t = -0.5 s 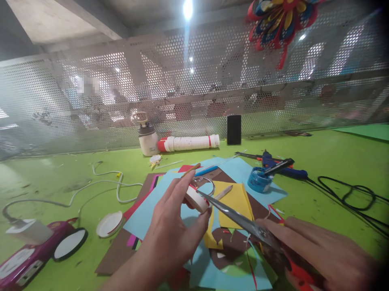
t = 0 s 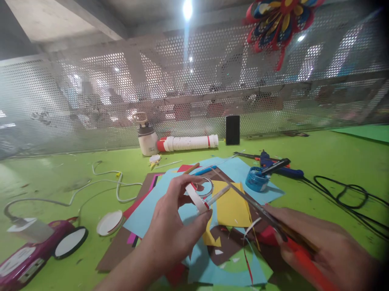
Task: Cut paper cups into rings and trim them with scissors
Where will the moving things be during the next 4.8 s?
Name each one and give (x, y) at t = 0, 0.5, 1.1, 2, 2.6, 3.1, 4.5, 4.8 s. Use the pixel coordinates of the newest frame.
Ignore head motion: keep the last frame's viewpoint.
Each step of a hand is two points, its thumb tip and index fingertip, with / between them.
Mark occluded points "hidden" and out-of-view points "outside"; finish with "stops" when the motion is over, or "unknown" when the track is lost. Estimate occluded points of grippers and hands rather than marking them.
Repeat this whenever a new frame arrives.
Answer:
white paper cup base with red trim: (196, 198) (198, 201) (201, 204) (205, 209) (207, 212) (210, 211) (190, 197) (195, 202)
large scissors with red handles: (275, 227) (259, 220) (256, 225) (271, 273) (271, 273) (271, 273) hidden hidden
left hand: (204, 210)/(203, 183) (207, 205)/(208, 193) (213, 217)/(197, 167) (222, 226)/(211, 193) (225, 227)/(211, 196) (228, 228)/(215, 192) (184, 179)/(204, 191) (189, 180)/(206, 197)
right hand: (276, 233)/(255, 211) (259, 229)/(248, 214) (264, 225)/(253, 219) (213, 217)/(220, 234) (215, 221)/(216, 228) (224, 214)/(219, 220) unknown

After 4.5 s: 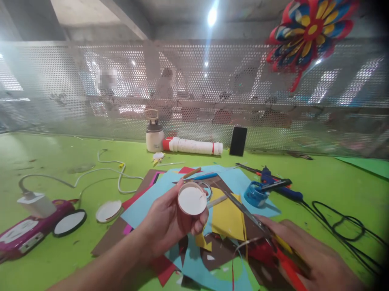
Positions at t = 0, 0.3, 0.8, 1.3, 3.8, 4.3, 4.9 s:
white paper cup base with red trim: (192, 200) (197, 205) (199, 211) stops
left hand: (189, 181)/(206, 197) (194, 184)/(208, 203) (199, 188)/(213, 213) (197, 187)/(212, 210) (193, 187)/(210, 214) stops

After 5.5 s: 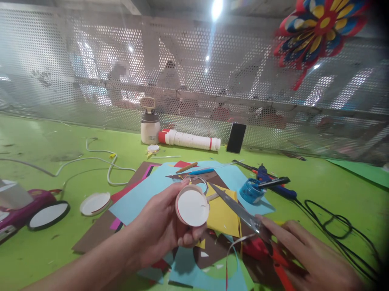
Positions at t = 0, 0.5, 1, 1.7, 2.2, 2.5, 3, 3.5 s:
white paper cup base with red trim: (192, 206) (204, 203) (200, 199) (195, 190) (195, 195) (196, 197) (198, 200) (197, 204)
large scissors with red handles: (260, 229) (257, 226) (269, 234) (266, 241) (257, 242) (256, 241) (256, 242) (259, 246)
left hand: (193, 181)/(200, 201) (204, 200)/(214, 192) (205, 213)/(206, 183) (207, 196)/(202, 175) (209, 202)/(200, 187) (211, 206)/(199, 189) (209, 211)/(203, 194) (208, 214)/(203, 199)
right hand: (271, 250)/(257, 223) (269, 243)/(253, 218) (265, 248)/(254, 222) (264, 256)/(252, 229) (273, 262)/(255, 231) stops

